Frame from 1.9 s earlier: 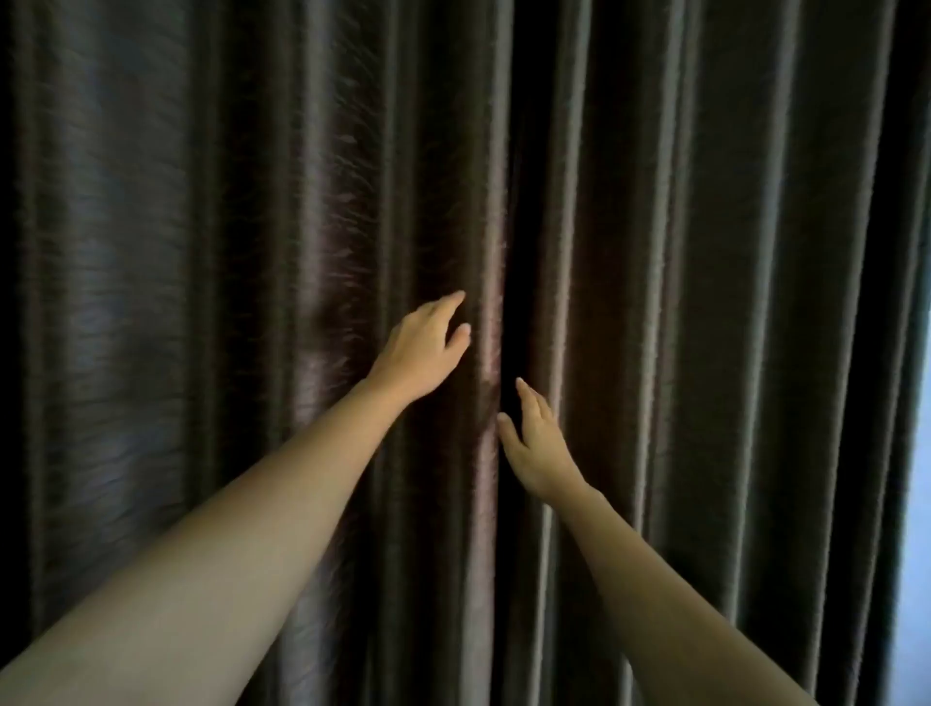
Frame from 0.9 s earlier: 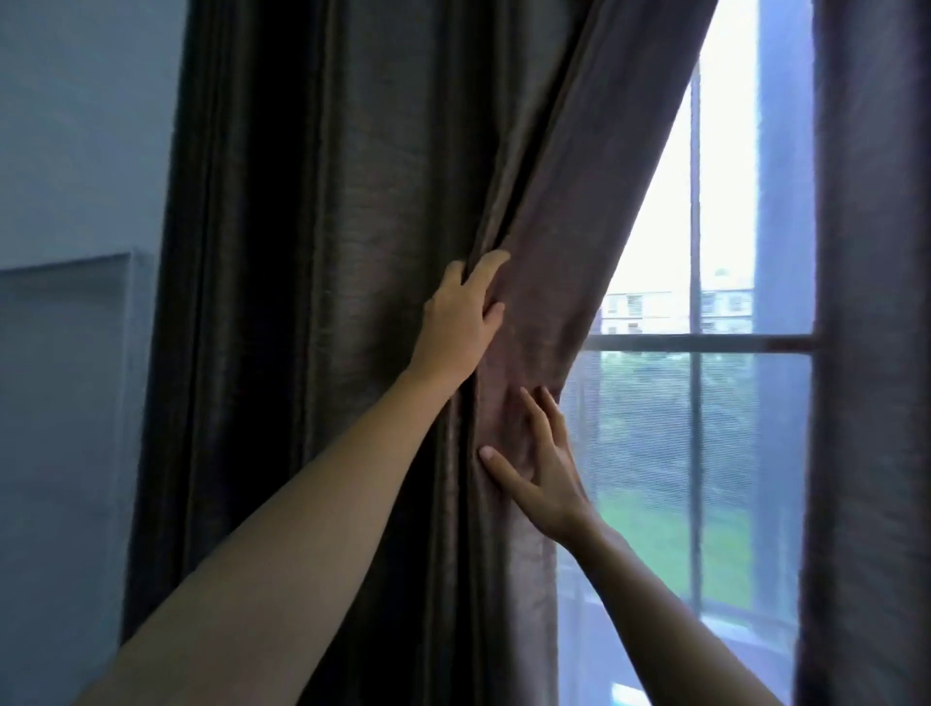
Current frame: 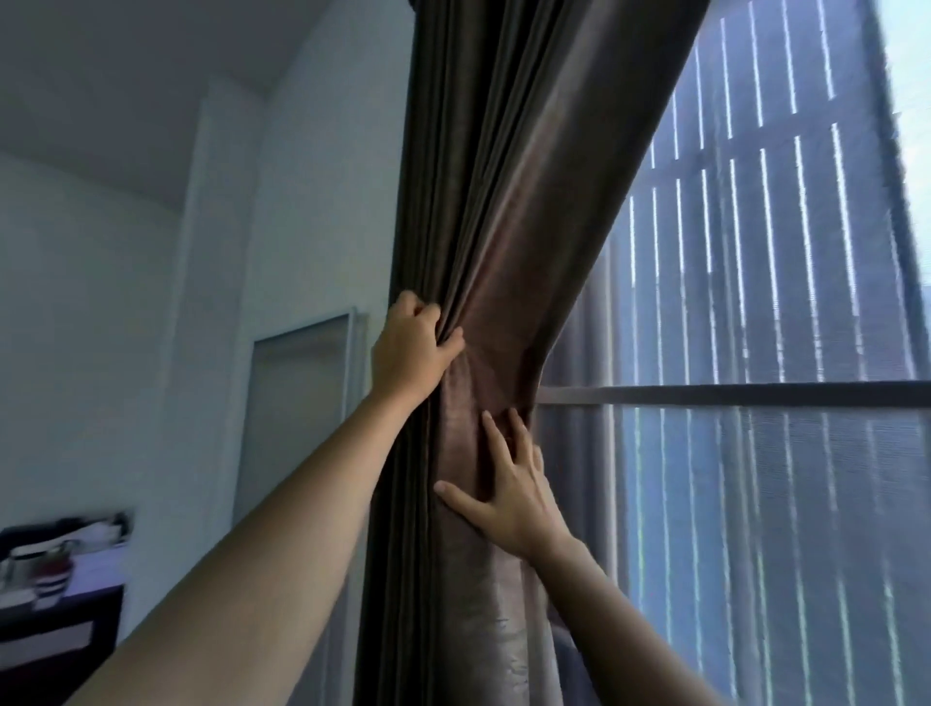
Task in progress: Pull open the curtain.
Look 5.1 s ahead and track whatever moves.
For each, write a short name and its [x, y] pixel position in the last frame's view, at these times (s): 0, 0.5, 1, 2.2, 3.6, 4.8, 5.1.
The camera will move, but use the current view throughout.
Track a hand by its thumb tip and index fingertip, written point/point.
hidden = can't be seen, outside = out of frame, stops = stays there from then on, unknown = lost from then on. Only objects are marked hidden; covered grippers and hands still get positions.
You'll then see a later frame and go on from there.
brown curtain panel: [480, 328] [434, 356] [445, 375] hidden hidden hidden hidden
left hand: [453, 331]/[427, 331] [401, 359]/[390, 345] [413, 401]/[372, 341] unknown
right hand: [431, 483]/[481, 404] [365, 475]/[421, 407] [378, 511]/[431, 439] unknown

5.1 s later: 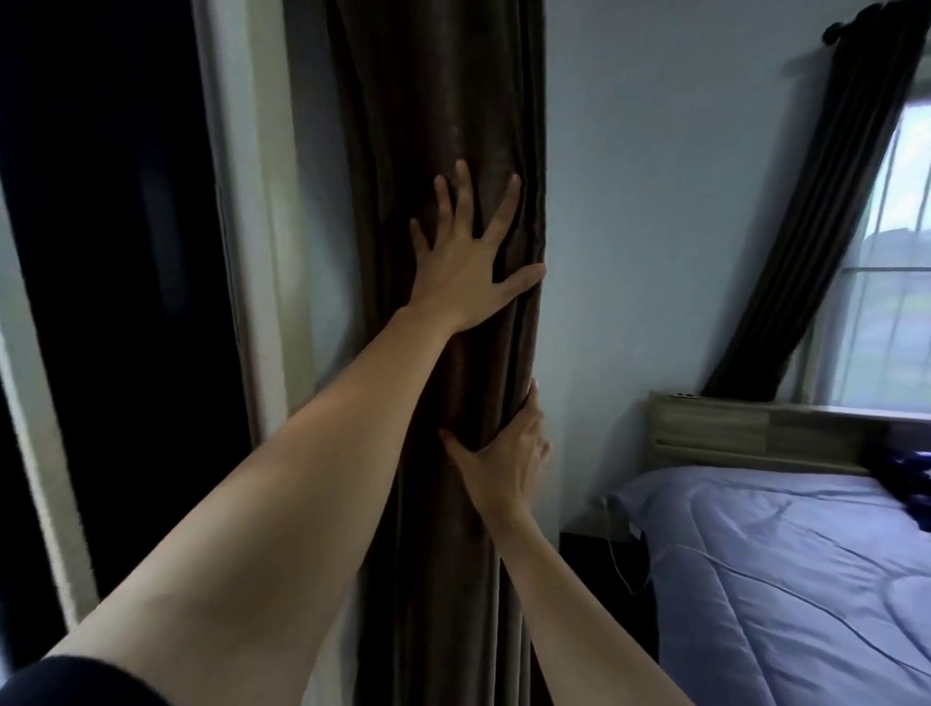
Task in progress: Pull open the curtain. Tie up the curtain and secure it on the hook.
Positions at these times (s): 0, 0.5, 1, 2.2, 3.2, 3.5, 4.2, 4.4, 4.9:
brown curtain panel: [465, 357] [476, 372] [517, 465] outside outside outside outside outside outside
left hand: [545, 266]/[511, 176] [552, 305]/[513, 211] [564, 340]/[489, 237] unknown
right hand: [442, 424]/[534, 376] [472, 439]/[533, 384] [484, 541]/[531, 441] outside outside outside outside outside outside

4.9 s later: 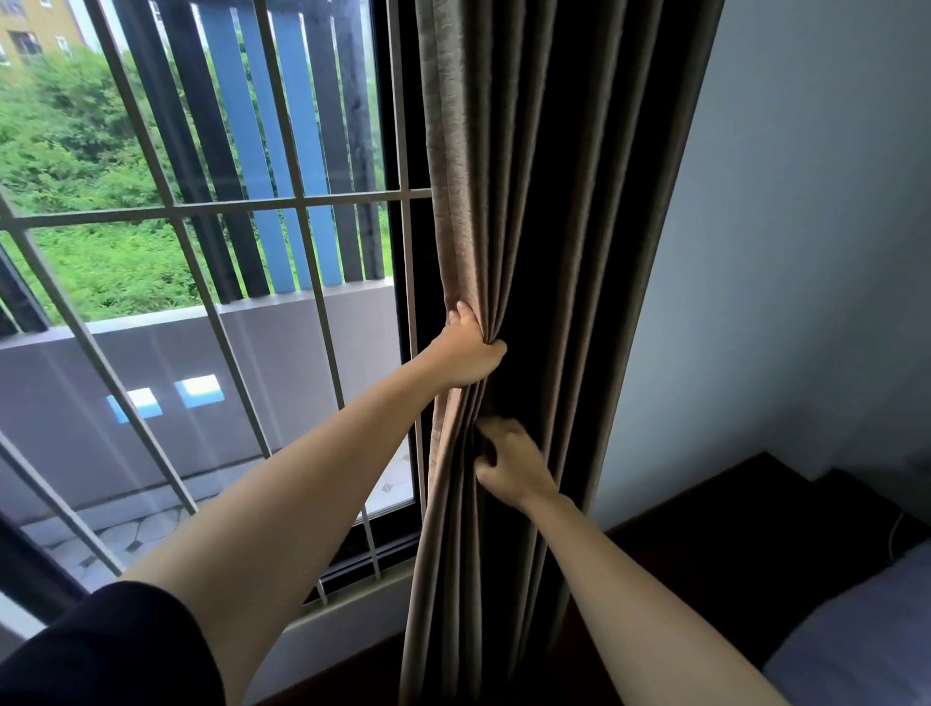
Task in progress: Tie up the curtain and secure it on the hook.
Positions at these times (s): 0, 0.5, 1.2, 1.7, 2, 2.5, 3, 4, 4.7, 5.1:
brown curtain panel: [531, 306] [526, 313] [533, 309] [526, 313] [528, 311] [536, 314] [512, 312] [508, 311] [501, 294] [509, 294]
left hand: [502, 347]/[459, 299] [490, 348]/[458, 300] [510, 345]/[495, 315] [496, 340]/[479, 304] [506, 339]/[484, 304] [518, 337]/[492, 309] [502, 340]/[480, 304] [500, 350]/[505, 342] [474, 359]/[492, 354] [483, 356]/[493, 343]
right hand: [491, 447]/[484, 407] [515, 389]/[515, 353] [549, 395]/[549, 349] [516, 406]/[508, 383] [505, 442]/[492, 398] [524, 423]/[519, 384] [561, 397]/[552, 376] [518, 372]/[498, 362] [548, 292]/[524, 307] [554, 286]/[523, 305]

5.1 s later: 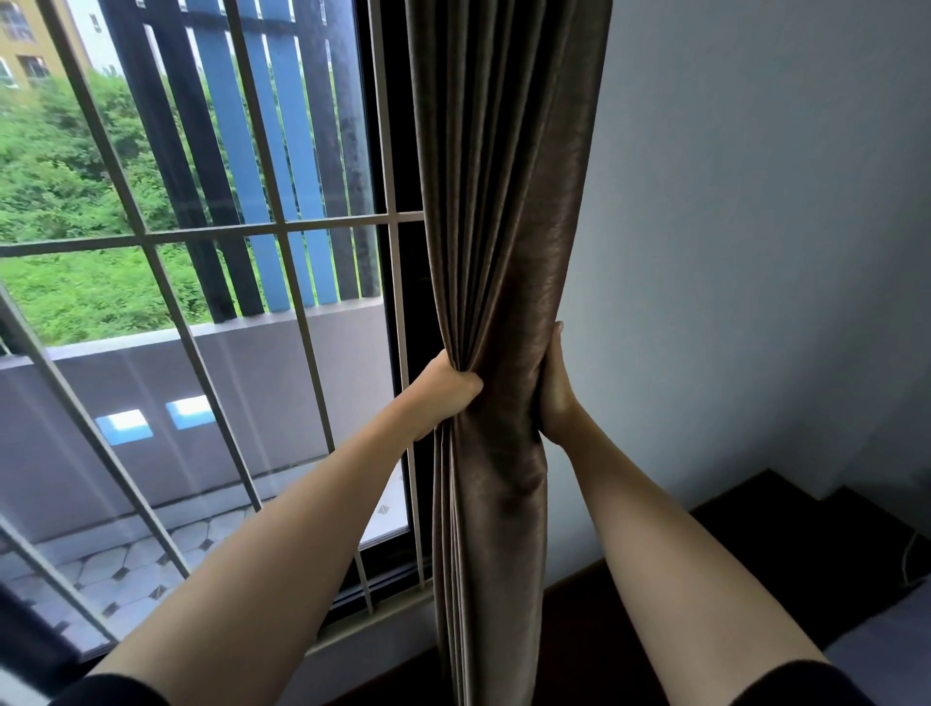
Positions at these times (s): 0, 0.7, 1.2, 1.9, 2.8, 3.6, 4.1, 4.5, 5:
brown curtain panel: [502, 320] [490, 327] [511, 324] [549, 326] [643, 335] [545, 339] [505, 354] [499, 336] [500, 333]
brown fabric tieback strap: [525, 531] [525, 531] [525, 531] hidden [514, 482] [436, 469] [412, 476] [368, 510] [429, 513]
left hand: [474, 386]/[485, 372] [468, 369]/[486, 375] [486, 378]/[500, 383] [531, 387]/[540, 386] [533, 414]/[521, 419] [471, 429]/[459, 433] [447, 439]/[432, 432] [428, 451]/[402, 447] [444, 476]/[430, 481]
right hand: [548, 313]/[517, 330] [513, 383]/[493, 383] [500, 423]/[470, 410] [452, 418]/[489, 399] [604, 415]/[613, 392] [516, 409]/[525, 386] [470, 390]/[514, 348] [468, 359]/[500, 323] [479, 366]/[499, 326]

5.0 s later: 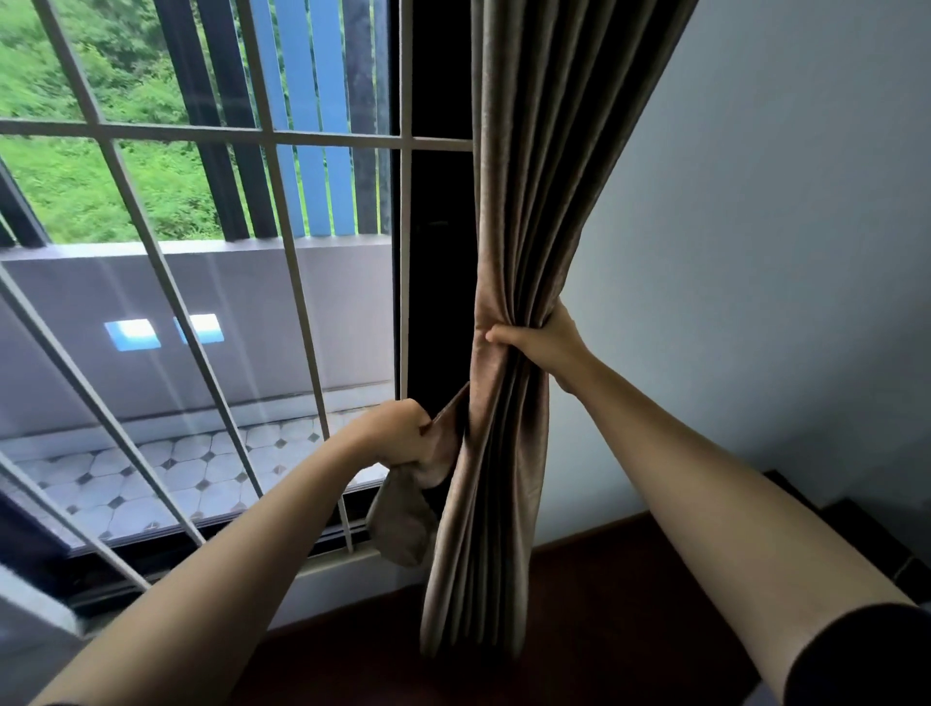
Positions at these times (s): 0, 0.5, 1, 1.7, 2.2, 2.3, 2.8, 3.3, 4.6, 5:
brown curtain panel: [516, 298] [522, 302] [505, 307] [502, 307] [495, 305] [493, 304] [494, 311] [495, 318] [505, 313] [506, 305]
brown fabric tieback strap: [412, 480] [531, 483] [548, 444] [556, 423] [546, 409] [539, 395] [531, 396] [560, 394] [529, 392] [529, 390]
left hand: [431, 447]/[416, 450] [541, 451]/[532, 469] [544, 423]/[521, 426] [533, 410]/[496, 375] [524, 382]/[489, 367] [516, 383]/[491, 370] [523, 393]/[507, 388] [526, 393]/[506, 382] [533, 408]/[506, 375] [532, 419]/[515, 386]
right hand: [487, 333]/[517, 290] [495, 345]/[514, 298] [478, 345]/[491, 297] [480, 343]/[485, 297] [486, 358]/[475, 316] [508, 369]/[488, 313] [534, 391]/[534, 378] [542, 391]/[555, 382] [550, 366]/[540, 359] [543, 352]/[521, 340]

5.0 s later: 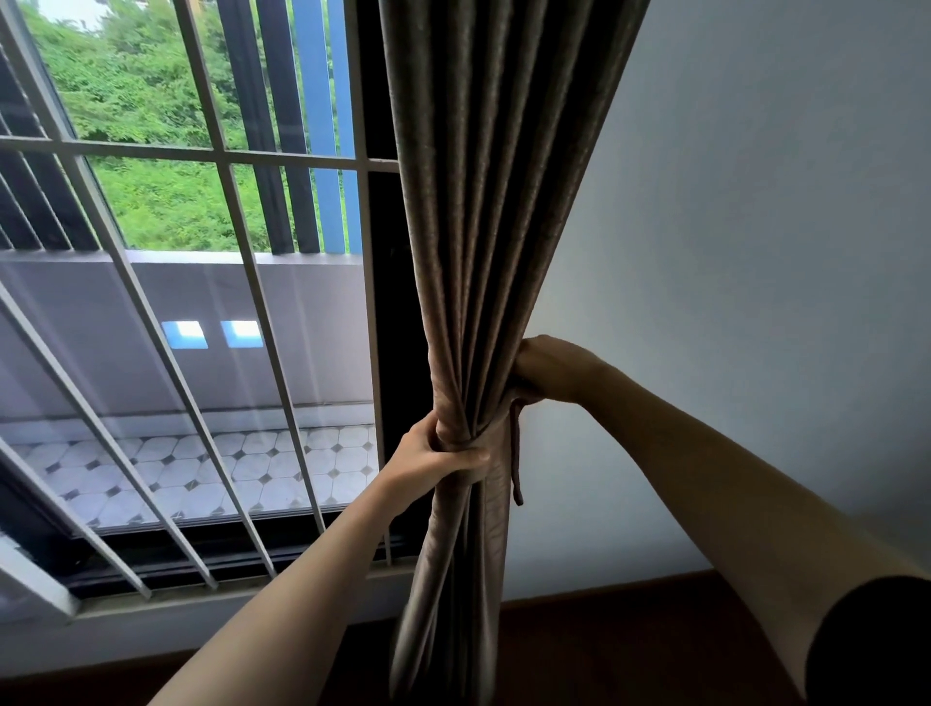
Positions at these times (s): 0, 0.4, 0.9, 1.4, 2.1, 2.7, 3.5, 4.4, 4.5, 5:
brown curtain panel: [474, 335] [476, 339] [480, 343] [453, 365] [476, 363] [468, 360] [484, 366] [487, 355] [485, 354] [484, 348]
brown fabric tieback strap: [495, 429] [493, 449] [487, 478] [455, 487] [461, 501] [442, 496] [451, 480] [381, 432] [385, 429] [411, 426]
left hand: [487, 463]/[479, 423] [469, 477]/[483, 441] [446, 488]/[472, 430] [434, 470]/[460, 439] [445, 464]/[469, 421] [435, 433]/[447, 424] [450, 410]/[441, 417] [412, 410]/[422, 393] [408, 410]/[424, 392] [438, 387]/[448, 381]
right hand: [516, 388]/[496, 373] [508, 411]/[482, 370] [503, 417]/[483, 381] [483, 451]/[479, 402] [439, 485]/[467, 399] [424, 452]/[475, 400] [444, 436]/[482, 396] [449, 441]/[483, 399] [444, 444]/[481, 399] [440, 455]/[490, 384]

